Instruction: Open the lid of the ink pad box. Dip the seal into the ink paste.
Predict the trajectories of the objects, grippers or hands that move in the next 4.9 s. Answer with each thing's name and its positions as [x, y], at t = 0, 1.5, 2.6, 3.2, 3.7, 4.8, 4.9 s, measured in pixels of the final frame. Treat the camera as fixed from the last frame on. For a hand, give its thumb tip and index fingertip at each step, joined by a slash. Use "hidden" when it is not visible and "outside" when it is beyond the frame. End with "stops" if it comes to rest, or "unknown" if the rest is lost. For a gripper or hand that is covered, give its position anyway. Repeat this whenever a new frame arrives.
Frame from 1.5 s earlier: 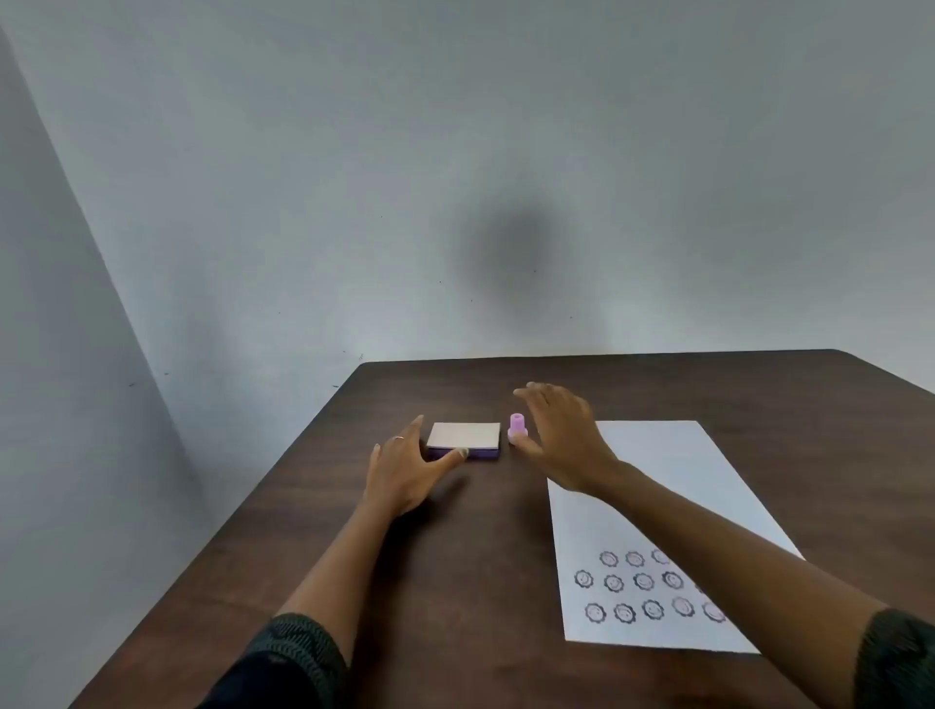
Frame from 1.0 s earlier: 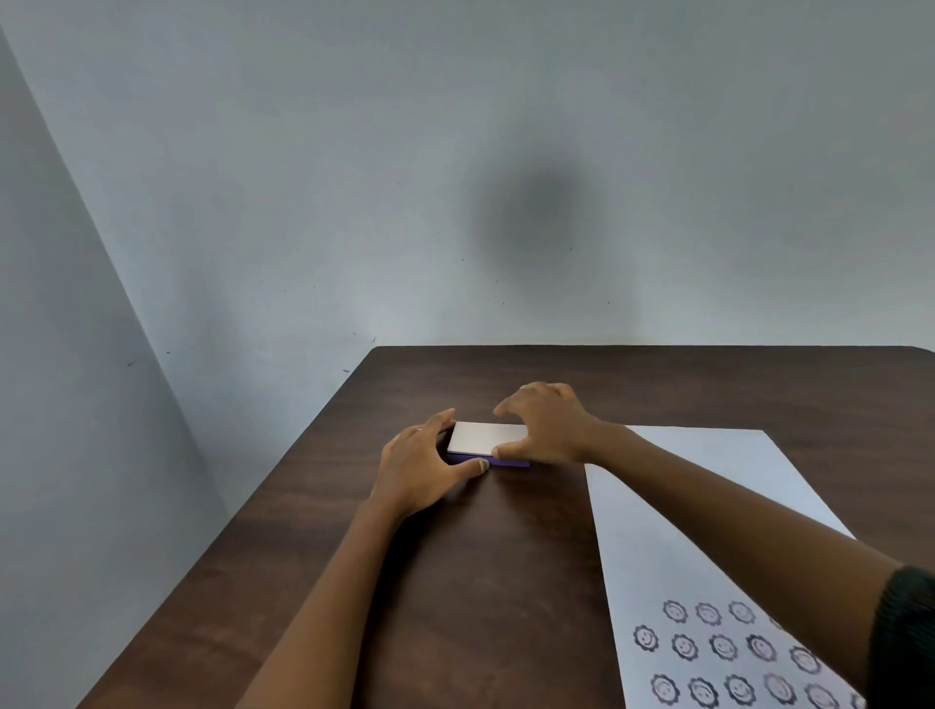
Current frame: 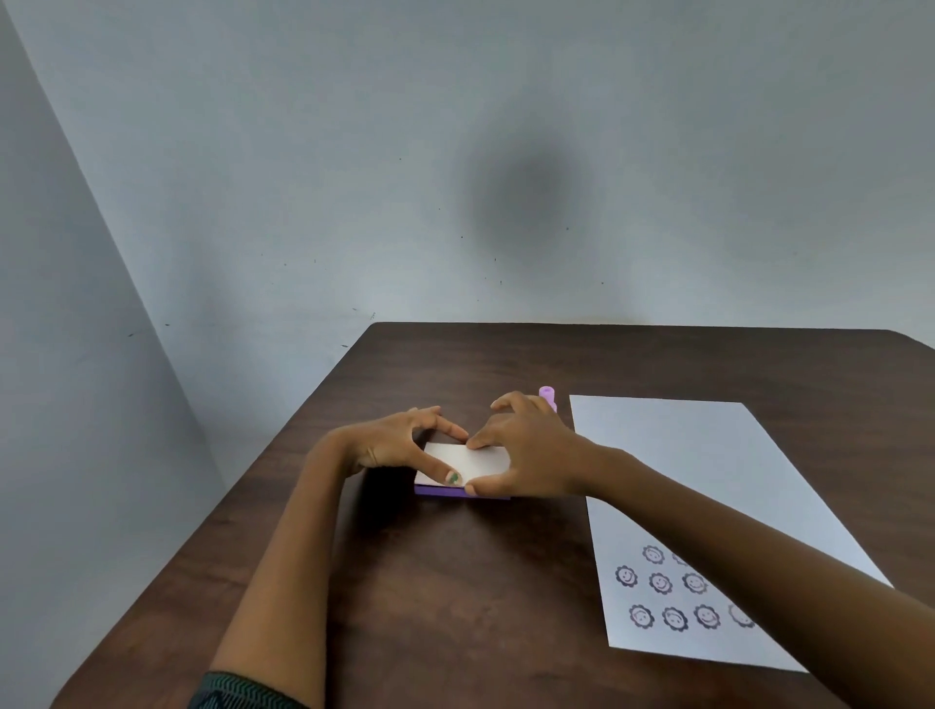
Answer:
small pink stamp: [548, 396] [549, 458] [549, 468] stops
left hand: [455, 482]/[473, 438] [455, 510]/[468, 452] [460, 509]/[449, 431] [461, 503]/[450, 418] [458, 502]/[441, 411] [451, 503]/[451, 449] [453, 505]/[451, 451]
right hand: [465, 477]/[465, 437] [537, 467]/[532, 445] [505, 429]/[526, 463] [503, 391]/[499, 402] [500, 403]/[495, 414] [540, 458]/[533, 439] [541, 461]/[536, 439]

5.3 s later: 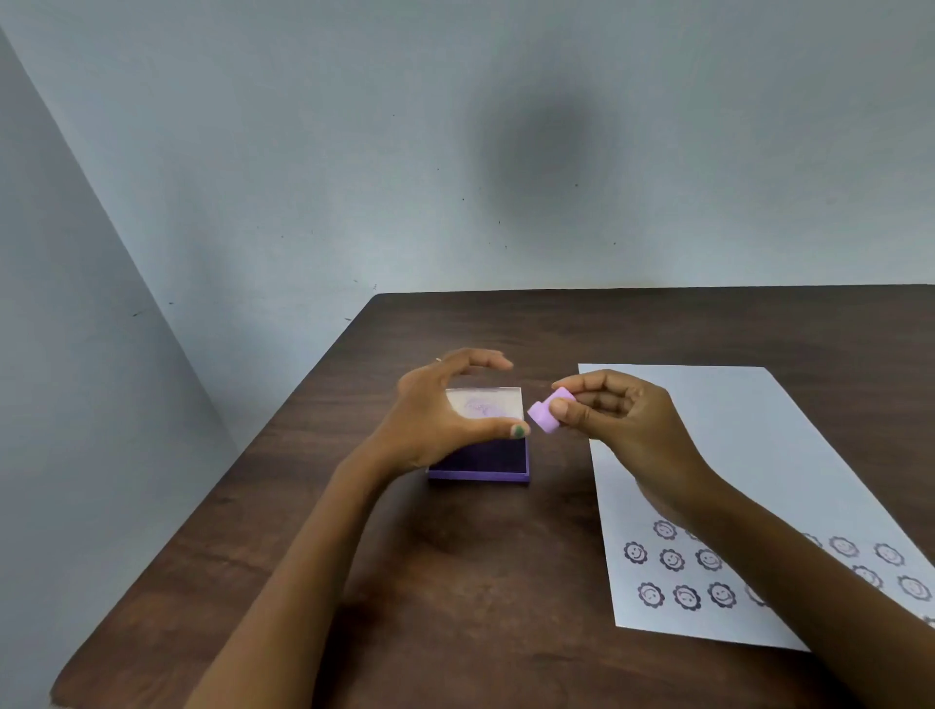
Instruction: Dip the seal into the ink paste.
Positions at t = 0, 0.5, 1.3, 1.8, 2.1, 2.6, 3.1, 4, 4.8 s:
purple ink pad box with white lid: [481, 447] [481, 447] [481, 447] [481, 447] [481, 447] [481, 447] [474, 445] [457, 455] [454, 455]
small pink stamp: [554, 408] [569, 388] [597, 357] [614, 361] [610, 363] [579, 387] [475, 408] [451, 429] [449, 430]
pink stamp cap with yellow smiley: [541, 418] [554, 387] [546, 376] [573, 461] stops
left hand: [528, 428]/[513, 365] [564, 396]/[555, 360] [557, 382]/[551, 354] [596, 455]/[593, 429] [567, 423]/[566, 391] [430, 445]/[428, 410] [445, 484]/[448, 421] stops
right hand: [553, 405]/[552, 387] [582, 386]/[566, 378] [610, 360]/[606, 339] [624, 361]/[627, 345] [621, 360]/[620, 348] [585, 381]/[589, 365] [465, 406]/[467, 385] [441, 431]/[440, 415] [464, 428]/[445, 417]

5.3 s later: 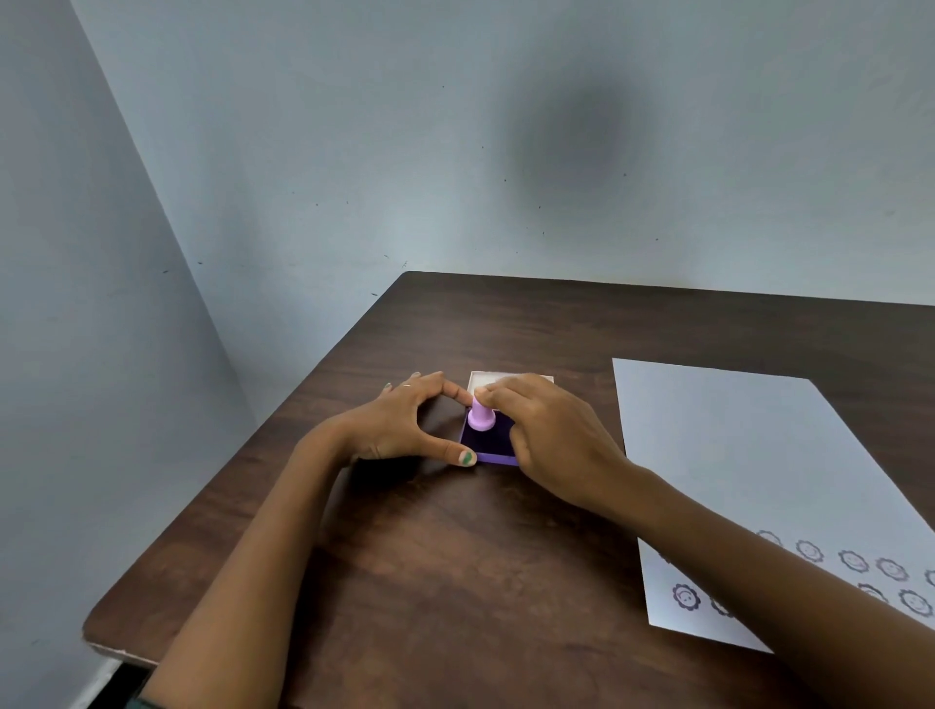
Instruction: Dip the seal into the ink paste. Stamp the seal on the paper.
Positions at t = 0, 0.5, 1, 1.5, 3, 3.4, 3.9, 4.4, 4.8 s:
purple ink pad box with white lid: [494, 437] [494, 438] [491, 439] [487, 438] [517, 429] [562, 440] stops
small pink stamp: [482, 414] [483, 414] [481, 416] [482, 416] [617, 361] [717, 423] [693, 490] [683, 505] [682, 510]
left hand: [475, 461]/[481, 407] [474, 459]/[480, 408] [474, 459]/[480, 407] [475, 461]/[480, 407] [481, 458]/[482, 392] [603, 463]/[573, 376] [687, 567]/[669, 447] stops
right hand: [517, 418]/[481, 393] [519, 425]/[484, 397] [513, 426]/[479, 396] [503, 421]/[481, 397] [635, 366]/[613, 357] [738, 421]/[722, 397] [694, 487]/[677, 458] [681, 503]/[667, 472] [678, 510]/[665, 477]

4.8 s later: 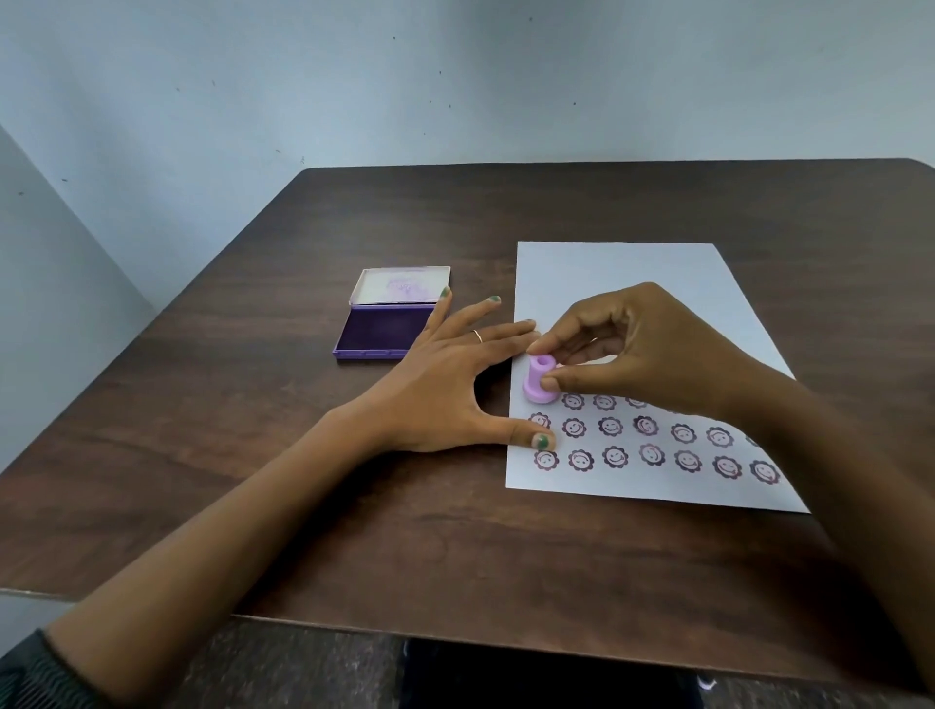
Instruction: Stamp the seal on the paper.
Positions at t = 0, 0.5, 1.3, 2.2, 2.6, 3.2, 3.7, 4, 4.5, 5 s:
small pink stamp: [541, 379] [540, 383] [541, 386] [541, 385] [540, 386] [536, 384] [537, 386] [535, 387] [642, 298] [611, 256]
left hand: [548, 431]/[549, 328] [546, 428]/[544, 328] [549, 428]/[545, 325] [548, 430]/[545, 324] [547, 430]/[544, 324] [545, 430]/[544, 325] [545, 430]/[544, 326] [547, 432]/[543, 327] [549, 434]/[548, 322] [514, 328]/[504, 284]
right hand: [536, 378]/[526, 348] [533, 380]/[525, 352] [531, 357]/[532, 361] [525, 348]/[535, 357] [525, 347]/[532, 358] [529, 386]/[526, 340] [551, 439]/[550, 390] [527, 378]/[530, 348] [666, 285]/[659, 276] [633, 236]/[631, 226]

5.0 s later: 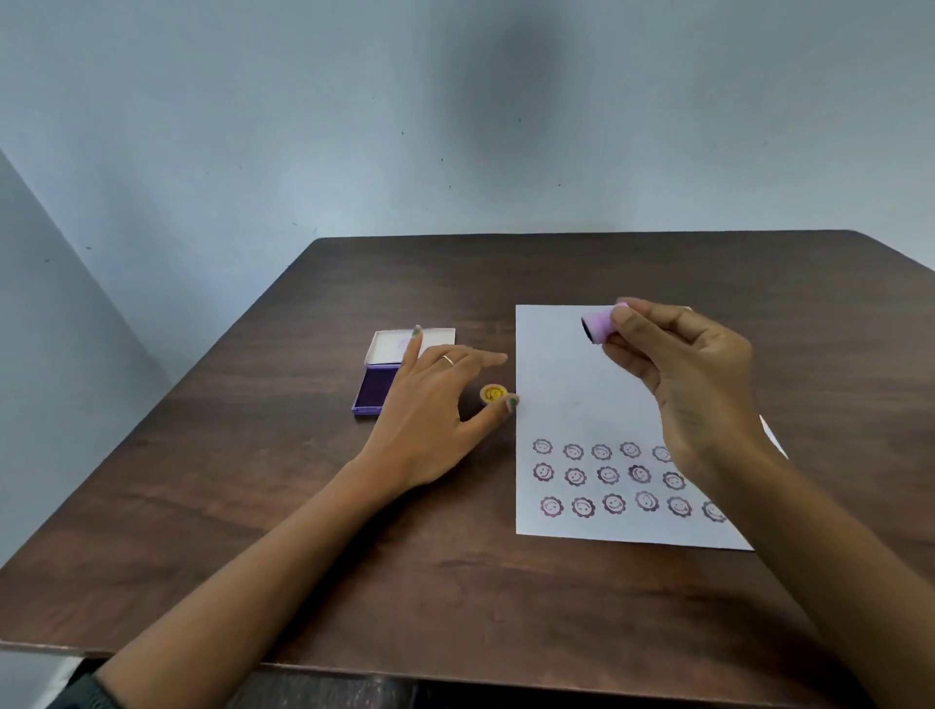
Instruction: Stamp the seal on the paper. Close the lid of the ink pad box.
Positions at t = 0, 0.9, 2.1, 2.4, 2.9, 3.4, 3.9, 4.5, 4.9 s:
small pink stamp: [600, 326] [558, 319] [513, 338] [512, 344] [513, 342] [494, 345] [490, 359] stops
pink stamp cap with yellow smiley: [494, 395] [499, 360] [493, 342] [492, 348] [496, 347] [491, 350] [497, 374] stops
left hand: [518, 387]/[507, 348] [505, 360]/[501, 346] [484, 347]/[482, 316] [488, 353]/[487, 321] [495, 355]/[488, 321] [425, 372]/[396, 312] [418, 417]/[377, 323] stops
right hand: [618, 311]/[616, 301] [574, 306]/[574, 298] [526, 342]/[521, 320] [521, 346]/[518, 326] [522, 339]/[526, 316] [500, 334]/[511, 316] [487, 355]/[495, 340] [433, 317]/[442, 329] [429, 325]/[432, 332]

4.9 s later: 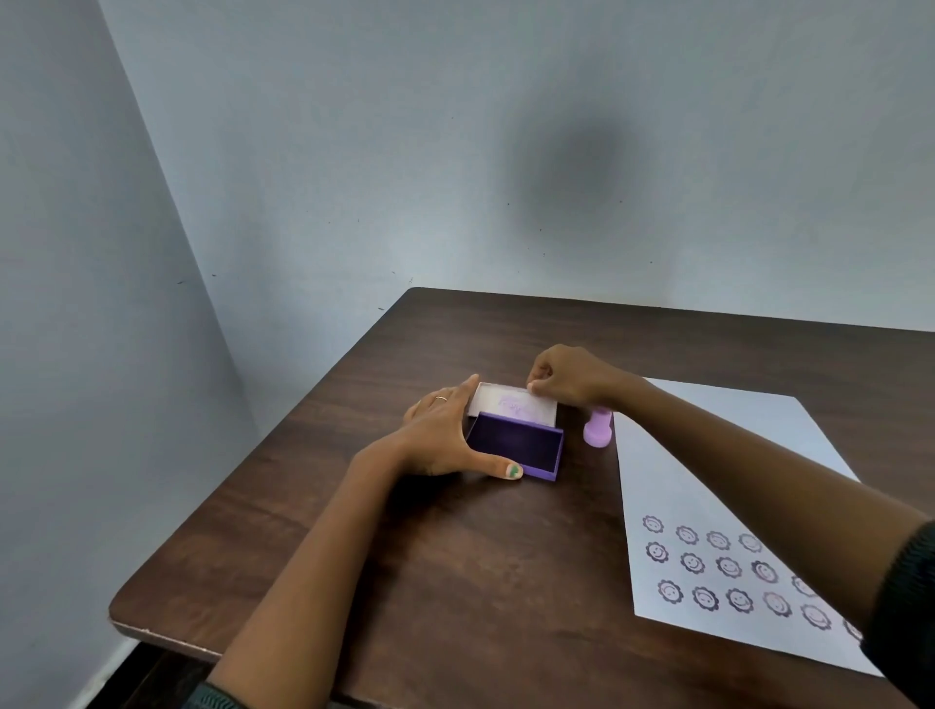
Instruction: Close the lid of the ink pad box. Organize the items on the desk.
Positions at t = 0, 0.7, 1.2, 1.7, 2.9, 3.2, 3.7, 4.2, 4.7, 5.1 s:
purple ink pad box with white lid: [513, 434] [518, 430] [510, 443] [503, 444] [509, 443] [509, 440] [530, 443] stops
left hand: [518, 469]/[475, 373] [520, 469]/[483, 355] [514, 469]/[496, 391] [511, 471]/[499, 410] [510, 466]/[499, 415] [511, 470]/[498, 414] [544, 441]/[531, 395] [569, 448]/[557, 411] [573, 453]/[558, 416] [560, 453]/[542, 401]
right hand: [531, 382]/[531, 389] [546, 362]/[542, 367] [534, 426]/[525, 420] [531, 459]/[520, 451] [522, 465]/[515, 412] [519, 457]/[515, 410] [571, 415]/[565, 384] [623, 426]/[623, 393] [617, 463]/[617, 418] [628, 435]/[630, 393]

